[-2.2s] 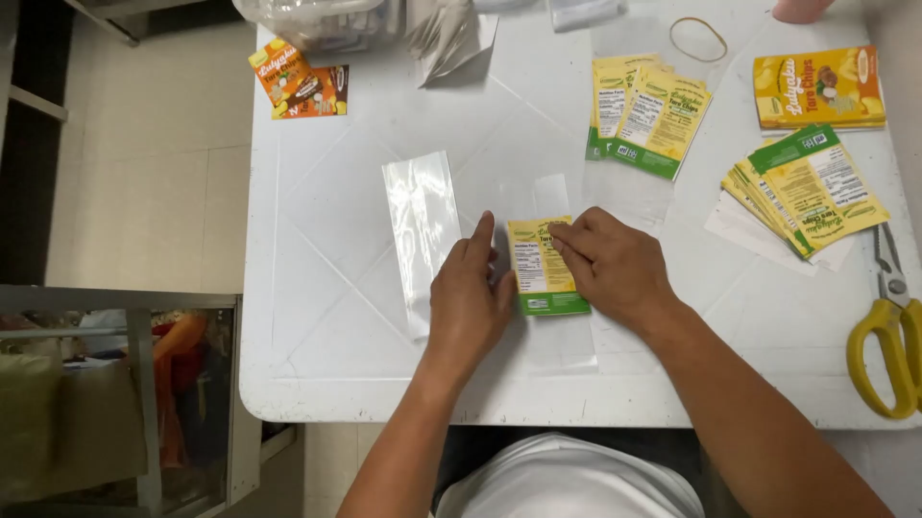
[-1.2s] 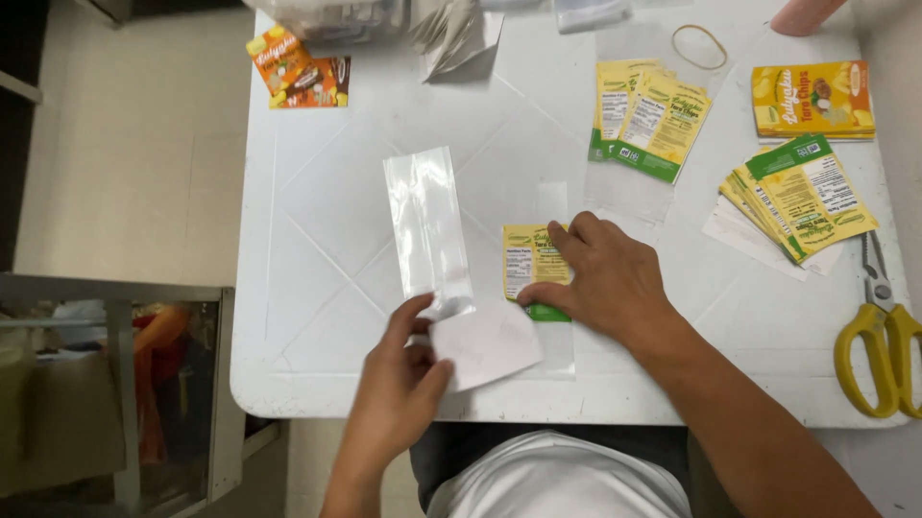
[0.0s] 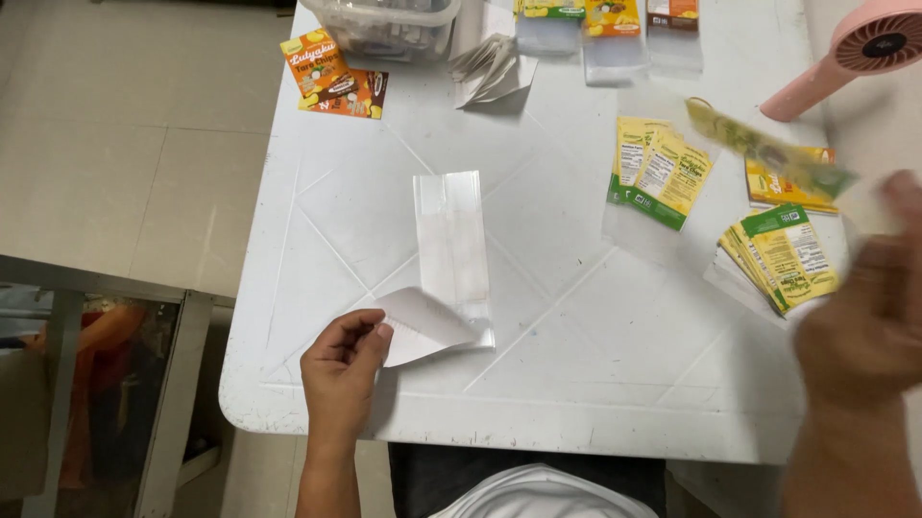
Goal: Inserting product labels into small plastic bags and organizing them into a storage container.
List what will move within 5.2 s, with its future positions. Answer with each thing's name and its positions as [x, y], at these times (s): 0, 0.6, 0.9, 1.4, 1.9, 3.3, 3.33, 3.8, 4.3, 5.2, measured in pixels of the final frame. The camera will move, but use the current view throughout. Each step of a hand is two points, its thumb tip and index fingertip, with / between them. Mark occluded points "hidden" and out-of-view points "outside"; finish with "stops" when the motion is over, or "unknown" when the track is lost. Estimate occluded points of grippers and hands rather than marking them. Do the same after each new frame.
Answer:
clear bag with yellow-green label: [764, 148] [656, 170] [660, 169] stops
white label backing paper: [419, 325] [534, 129] outside [515, 33] hidden hidden hidden hidden hidden hidden
clear bag with white patch: hidden hidden hidden hidden [476, 265] [577, 310] [577, 310] [618, 290] stops
yellow-green taro chips label: [791, 256] [791, 256] [791, 256] [791, 256] [791, 256] [823, 250] [835, 246] [658, 342] [592, 351] [590, 360]
left hand: [385, 331]/[383, 318] [487, 170]/[473, 142] [511, 11]/[506, 30] [487, 74]/[479, 59] [486, 276]/[424, 209] [552, 303]/[545, 267] [552, 301]/[546, 267] [631, 330]/[635, 330] [629, 336]/[606, 333] [634, 346]/[600, 342]
right hand: [846, 237]/[861, 192] [635, 246]/[646, 221] [644, 243]/[659, 216] [658, 233]/[667, 208] [657, 229]/[666, 215] [872, 260]/[871, 261] [882, 260]/[874, 259] [666, 332]/[656, 302] [640, 345]/[637, 325] [639, 355]/[659, 344]

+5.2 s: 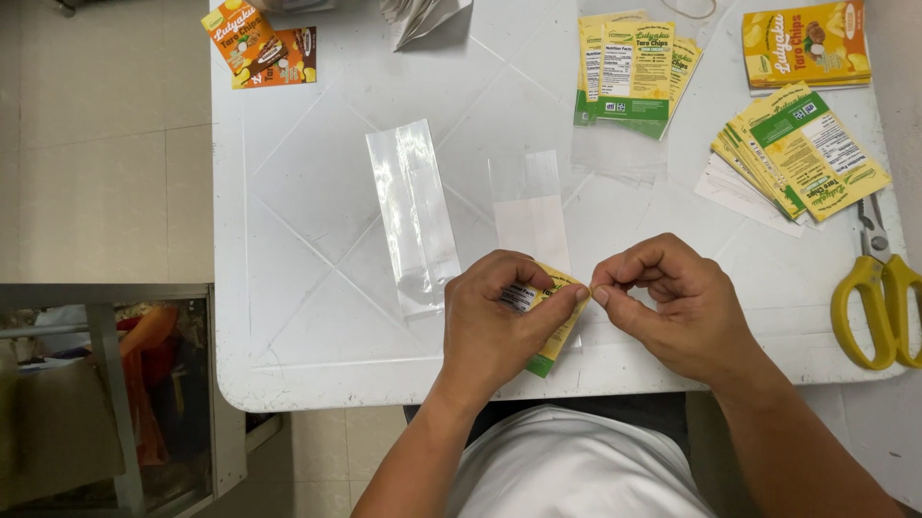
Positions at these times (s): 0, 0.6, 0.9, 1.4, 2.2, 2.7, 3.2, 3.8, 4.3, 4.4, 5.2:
yellow-green taro chips label: [546, 311] [545, 300] [542, 295] [545, 294] [538, 256] [525, 258] [528, 255] [528, 256] [522, 258] [523, 256] [530, 253]
left hand: [580, 293]/[547, 292] [583, 287]/[549, 287] [581, 287]/[547, 290] [584, 283]/[554, 289] [578, 289]/[590, 283] [572, 285]/[580, 289] [568, 291]/[573, 299] [566, 292]/[572, 300] [563, 293]/[568, 304] [564, 293]/[568, 305] [570, 294]/[577, 302]
right hand: [601, 298]/[620, 283] [598, 294]/[618, 288] [600, 293]/[622, 289] [603, 290]/[622, 287] [608, 284]/[646, 269] [599, 283]/[626, 277] [596, 291]/[619, 293] stops

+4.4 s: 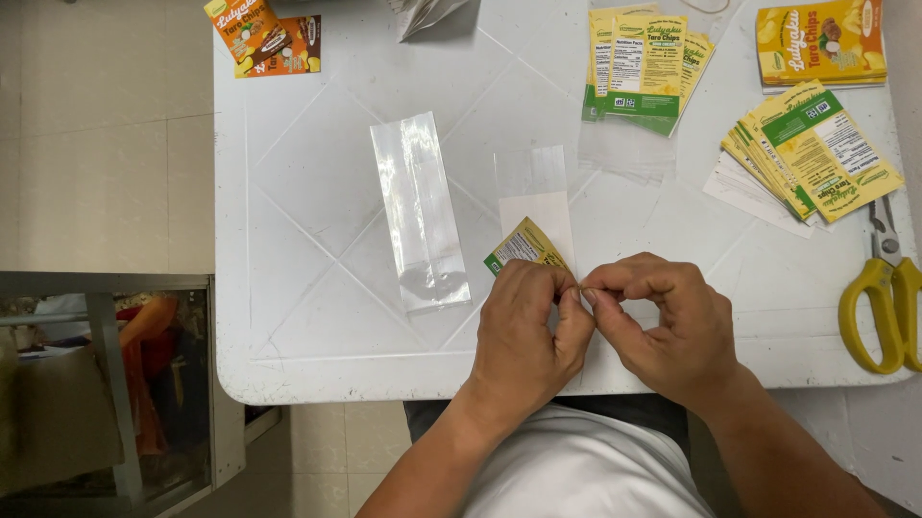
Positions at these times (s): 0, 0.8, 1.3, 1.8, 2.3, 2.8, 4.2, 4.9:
yellow-green taro chips label: [527, 252] [534, 249] [544, 247] [590, 246] [548, 248] [547, 249] [546, 248] [552, 243]

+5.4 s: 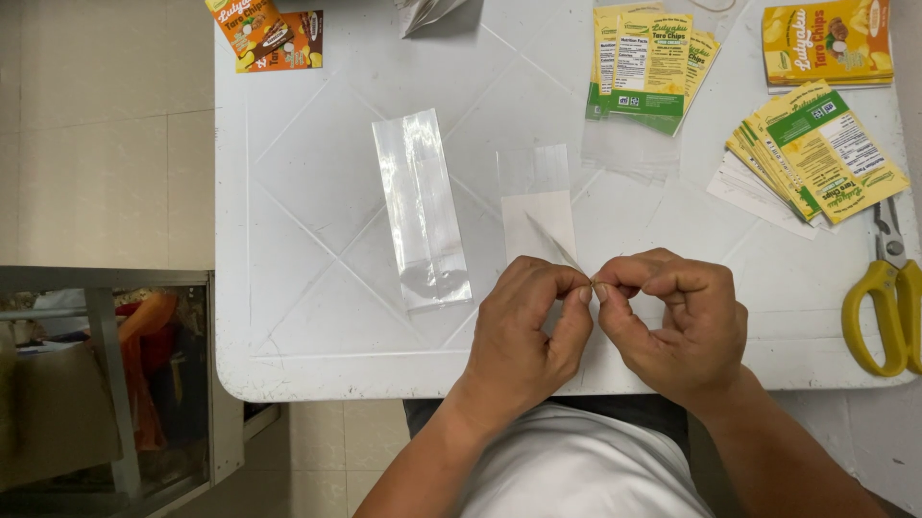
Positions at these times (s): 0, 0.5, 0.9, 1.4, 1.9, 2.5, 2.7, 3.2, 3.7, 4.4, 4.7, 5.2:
right hand: [605, 290]/[642, 286] [603, 292]/[638, 290] [608, 293]/[647, 289] [609, 293]/[657, 290] [611, 294]/[663, 288] [615, 291]/[663, 276] [612, 291]/[668, 281] [614, 289]/[672, 278] [615, 290]/[673, 285] [614, 289]/[673, 277] [611, 293]/[670, 279] [608, 294]/[664, 284]

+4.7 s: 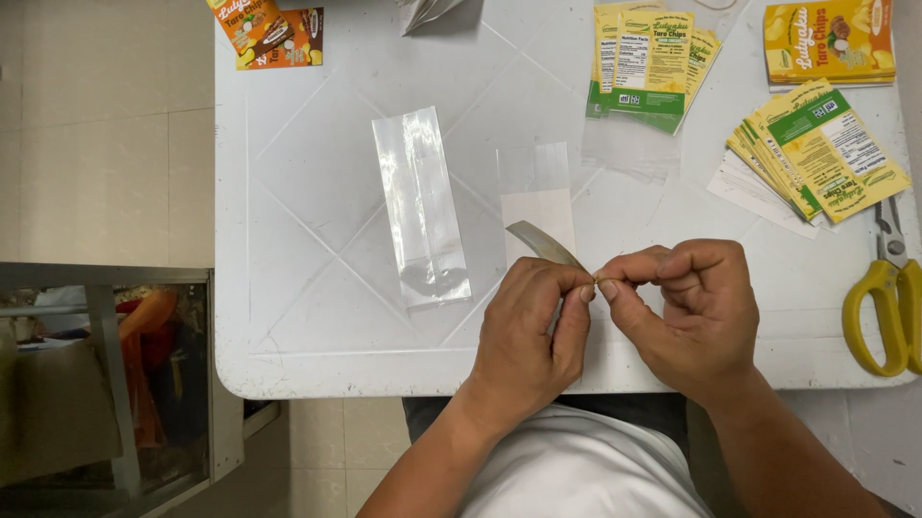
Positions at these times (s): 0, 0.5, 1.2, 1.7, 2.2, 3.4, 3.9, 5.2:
yellow-green taro chips label: [546, 245] [551, 248] [552, 242] [557, 240] [585, 247] [566, 290] [546, 262] [540, 239]
left hand: [581, 290]/[589, 290] [580, 290]/[586, 291] [583, 292]/[580, 299] [582, 291]/[583, 299] [586, 297]/[586, 306] [556, 299]/[521, 232] [523, 253]/[519, 248] [523, 259]/[519, 227]
right hand: [610, 291]/[670, 277] [607, 292]/[663, 282] [604, 294]/[661, 286] [605, 294]/[668, 285] [620, 283]/[672, 267] [554, 297]/[548, 321] [559, 264]/[559, 267] [572, 269]/[586, 265]

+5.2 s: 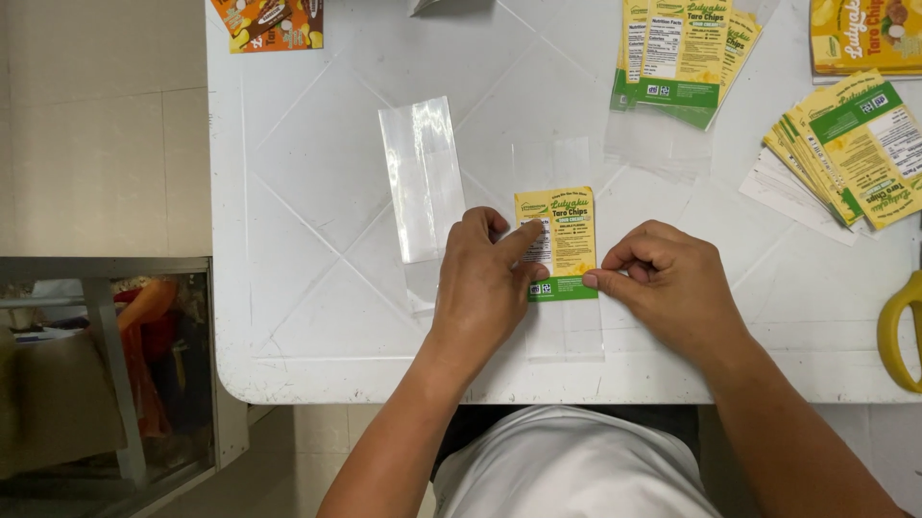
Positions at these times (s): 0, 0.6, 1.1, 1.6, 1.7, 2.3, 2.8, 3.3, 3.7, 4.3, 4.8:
clear bag with white patch: [558, 252] [556, 252] [557, 251] [556, 253] [555, 254] [559, 261] [556, 255] [556, 259] [564, 275] [565, 274] [562, 281]
yellow-green taro chips label: [558, 245] [556, 245] [557, 244] [556, 246] [554, 247] [556, 249] [556, 236] [553, 247] [560, 263] [555, 271] [552, 277]
white label backing paper: hidden hidden hidden hidden hidden hidden [539, 287] [474, 427] [474, 285] outside outside
left hand: [540, 267]/[535, 232] [540, 264]/[536, 226] [539, 262]/[536, 225] [538, 263]/[535, 225] [537, 264]/[534, 226] [534, 267]/[532, 231] [500, 268]/[505, 222] [426, 419]/[432, 400] [416, 290]/[424, 278] outside [405, 19]/outside
right hand: [592, 278]/[607, 274] [591, 278]/[605, 275] [592, 278]/[604, 276] [592, 279]/[603, 276] [590, 279]/[603, 276] [590, 170]/[612, 177] [574, 198]/[566, 193] [526, 295]/[542, 239] [528, 387]/[529, 304] [545, 350]/[536, 317] [547, 376]/[537, 317]

